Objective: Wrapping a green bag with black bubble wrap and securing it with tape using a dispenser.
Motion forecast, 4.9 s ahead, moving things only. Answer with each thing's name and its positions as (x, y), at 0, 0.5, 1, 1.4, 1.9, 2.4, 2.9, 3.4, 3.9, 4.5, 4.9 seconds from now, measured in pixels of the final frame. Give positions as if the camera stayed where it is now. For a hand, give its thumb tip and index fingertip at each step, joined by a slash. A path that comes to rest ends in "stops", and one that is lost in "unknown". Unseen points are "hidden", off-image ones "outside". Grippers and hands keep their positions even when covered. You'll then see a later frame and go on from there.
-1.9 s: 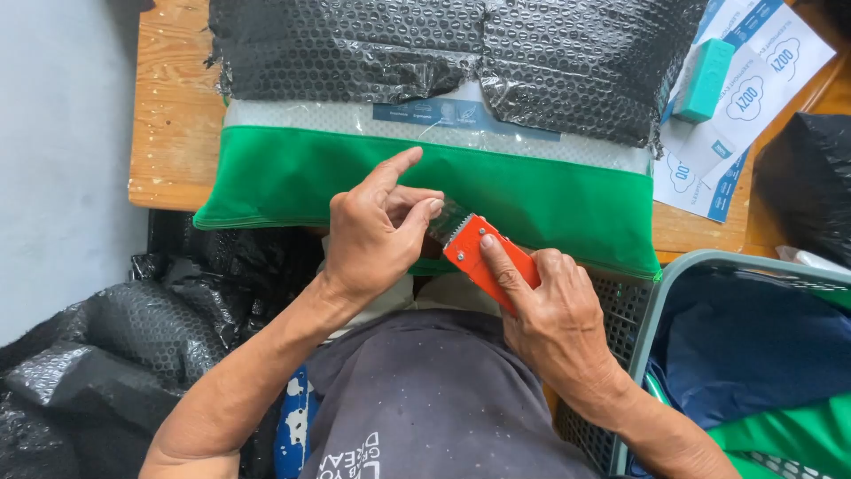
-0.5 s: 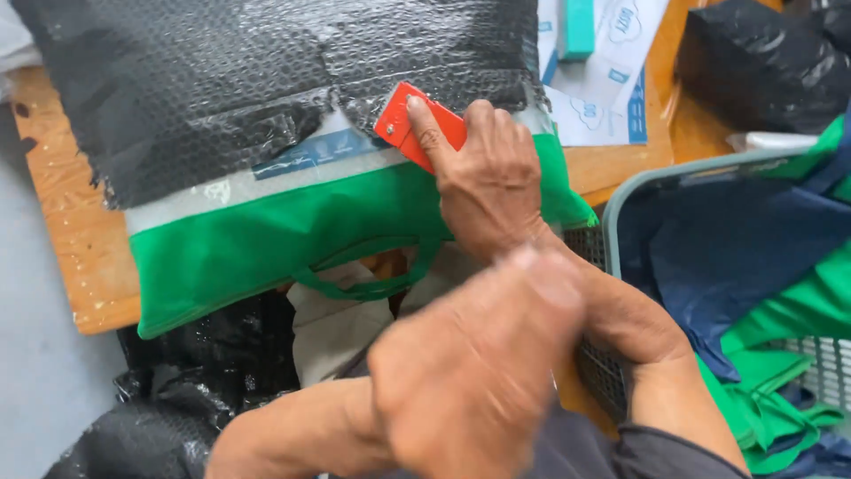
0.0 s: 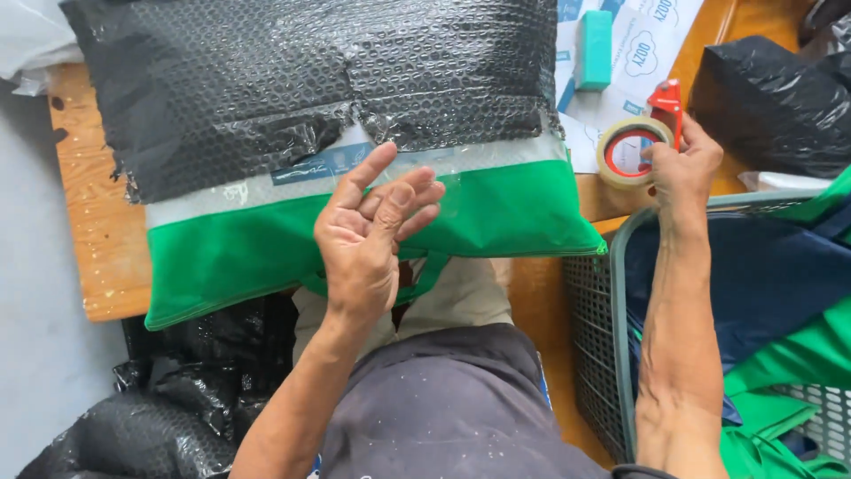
red tape dispenser with tape roll: (645, 141) (627, 157) stops
piece of clear tape: (445, 193) (442, 211) (417, 228) (460, 234) (398, 150) (380, 145) (381, 148) (382, 148) (388, 149) hidden hidden
left hand: (406, 189)/(392, 150) (374, 217)/(390, 179) (342, 236)/(367, 192) (296, 221)/(287, 168) (363, 129)/(368, 125) (352, 144)/(376, 129) (352, 141)/(375, 132) (383, 149)/(374, 137) (388, 151)/(378, 133) (381, 150)/(377, 135) (347, 142)/(370, 121)
right hand: (646, 153)/(656, 109) (604, 122)/(623, 105) (414, 228)/(424, 224) (474, 241)/(486, 226) (425, 141)/(410, 145) (407, 139)/(392, 147) (404, 138)/(394, 154) (403, 141)/(391, 155) (393, 159)/(396, 147) (386, 187)/(433, 124) (381, 123)/(421, 62)

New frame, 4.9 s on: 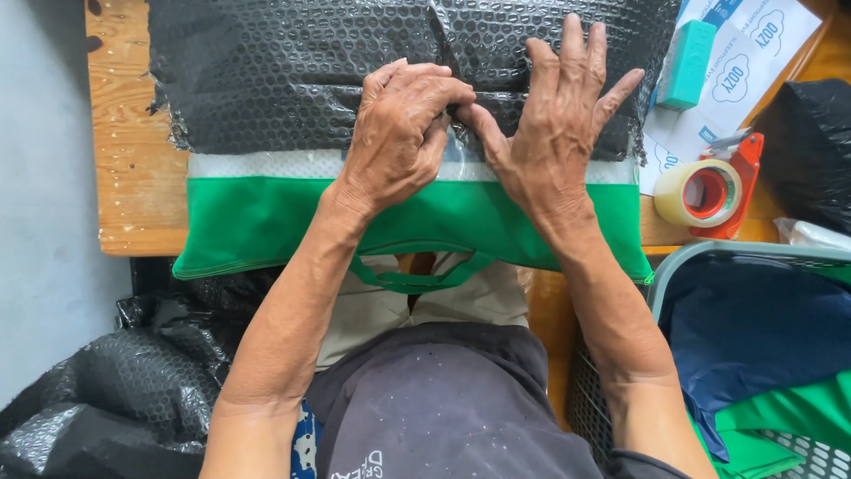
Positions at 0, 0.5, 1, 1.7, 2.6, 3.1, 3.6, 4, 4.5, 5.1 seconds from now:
red tape dispenser with tape roll: (711, 190) (711, 190) (711, 190) (711, 190) (711, 190) (714, 185) (734, 218) (563, 281) (498, 291) (505, 285)
left hand: (433, 119)/(467, 102) (456, 122)/(469, 104) (466, 126)/(466, 117) (454, 141)/(480, 98) (492, 187)/(441, 97) (484, 200)/(433, 109) (510, 226)/(546, 199) (493, 242)/(515, 232) (458, 252)/(448, 223) (400, 236)/(380, 196)
right hand: (468, 103)/(533, 44) (473, 132)/(543, 61) (464, 138)/(514, 72) (479, 144)/(518, 76) (520, 143)/(570, 75) (701, 187)/(754, 187) (751, 266)/(791, 212) (599, 285)/(583, 268) (535, 298)/(490, 280) (538, 295)/(493, 274)

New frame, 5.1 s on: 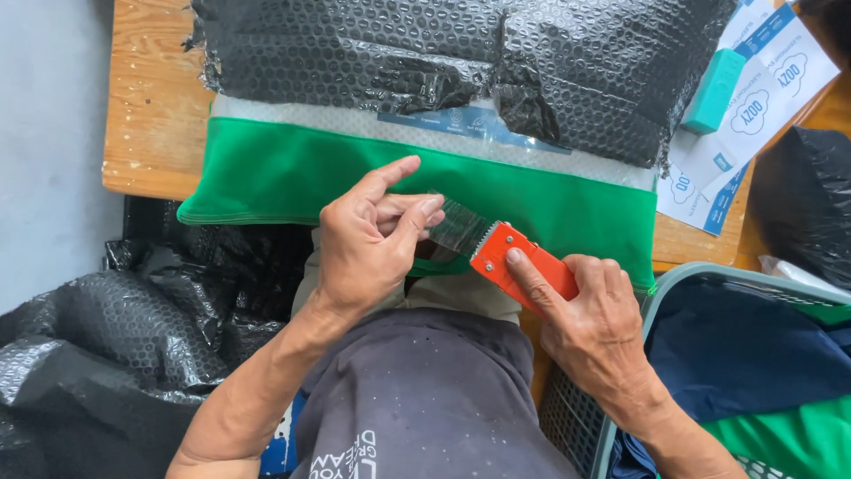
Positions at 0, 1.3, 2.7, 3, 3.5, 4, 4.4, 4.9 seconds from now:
red tape dispenser with tape roll: (524, 269) (727, 143) (700, 209) stops
piece of clear tape: (456, 225) (662, 167) (442, 192) (570, 145) (439, 109) (439, 108) (442, 104) hidden
left hand: (434, 203)/(418, 162) (620, 186)/(614, 115) (406, 201)/(378, 143) (335, 132)/(322, 82) (395, 82)/(402, 16) (438, 112)/(409, 26) (436, 116)/(415, 31) (434, 118)/(414, 37)
right hand: (551, 285)/(516, 256) (731, 171)/(779, 105) (471, 196)/(468, 207) (599, 153)/(598, 152) (472, 114)/(463, 121) (463, 110)/(457, 120) (443, 120)/(492, 105) (444, 92)/(521, 44)

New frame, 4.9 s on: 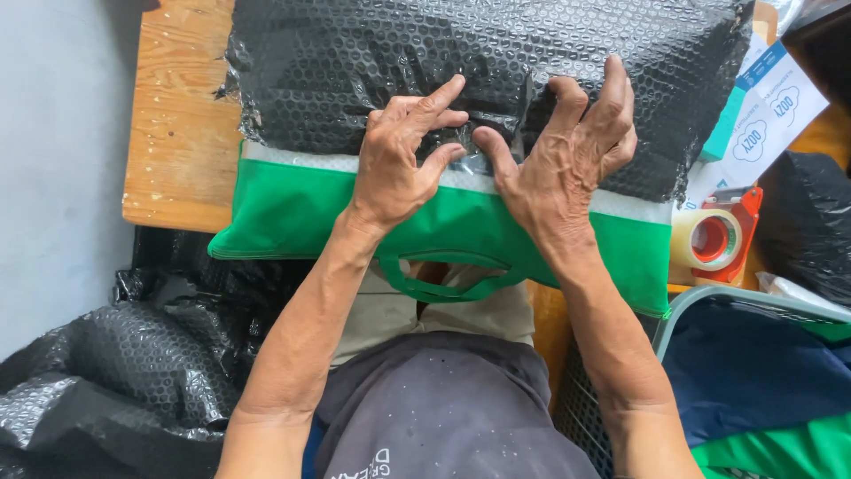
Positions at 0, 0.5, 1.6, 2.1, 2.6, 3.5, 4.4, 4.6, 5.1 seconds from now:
left hand: (465, 153)/(456, 82) (438, 149)/(446, 77) (453, 166)/(468, 115) (455, 167)/(457, 147) (452, 155)/(455, 140) (480, 182)/(487, 138) (456, 204)/(433, 148) (476, 221)/(445, 154) (467, 224)/(414, 152)
right hand: (476, 130)/(555, 87) (461, 134)/(524, 93) (493, 169)/(560, 82) (454, 206)/(516, 129) (472, 151)/(531, 59) (503, 182)/(557, 106) (459, 204)/(488, 128) stops

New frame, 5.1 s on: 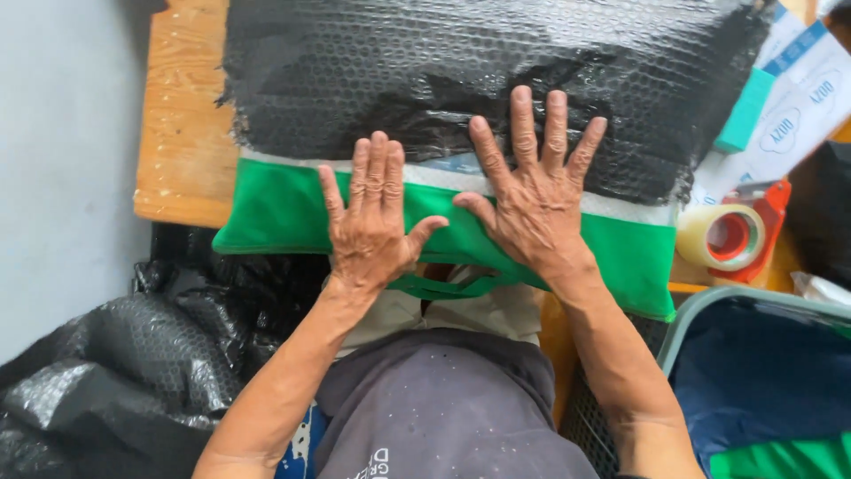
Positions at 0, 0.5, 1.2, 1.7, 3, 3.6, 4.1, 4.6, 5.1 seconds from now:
red tape dispenser with tape roll: (734, 234) (734, 234) (734, 234) (734, 234) (734, 234) (734, 234) (734, 234) (731, 228) (721, 287)
green bag: (449, 218) (449, 218) (427, 213) (410, 203) (453, 178) (455, 177) (412, 205) (395, 194) (395, 194)
black bubble wrap sheet: (479, 77) (479, 77) (442, 41) (449, 30) outside (471, 5) (448, 34) (411, 66) (411, 66)
left hand: (452, 219)/(396, 146) (499, 162)/(456, 67) (263, 98)/(169, 67) (376, 65)/outside (593, 158)/(626, 68) (563, 1)/outside outside (467, 28)/outside (623, 206)/(659, 229)
right hand: (443, 199)/(471, 119) (569, 184)/(647, 121) (617, 177)/(667, 138) (588, 183)/(632, 145) outside (566, 27)/outside (577, 33)/outside (734, 242)/(766, 230) (750, 313)/(771, 289)

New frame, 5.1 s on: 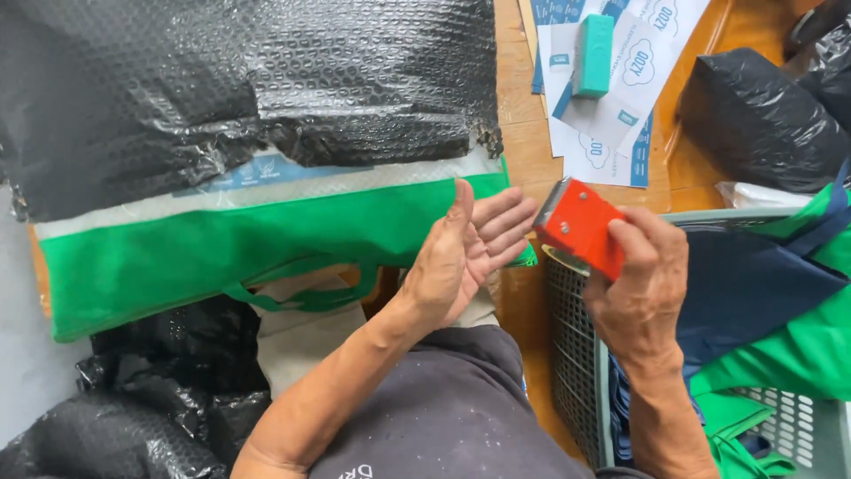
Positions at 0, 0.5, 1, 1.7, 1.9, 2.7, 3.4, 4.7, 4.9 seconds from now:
red tape dispenser with tape roll: (582, 229) (501, 269) (473, 275) (462, 276) (468, 274) (462, 284) (493, 263) (634, 175) (653, 176)
piece of clear tape: hidden hidden hidden (409, 254) (414, 252) (408, 259) hidden (503, 219) (520, 229)
left hand: (454, 183)/(516, 191) (458, 235)/(452, 215) (420, 240)/(398, 205) (395, 232)/(368, 198) (396, 233)/(368, 199) (389, 238)/(352, 199) (451, 261)/(469, 231) (486, 215)/(464, 172) (501, 229)/(476, 184)
right hand: (614, 244)/(613, 219) (534, 271)/(521, 251) (509, 283)/(465, 260) (493, 291)/(451, 266) (495, 290)/(458, 262) (492, 295)/(452, 267) (517, 278)/(466, 239) (622, 176)/(670, 149) (546, 221)/(534, 207)

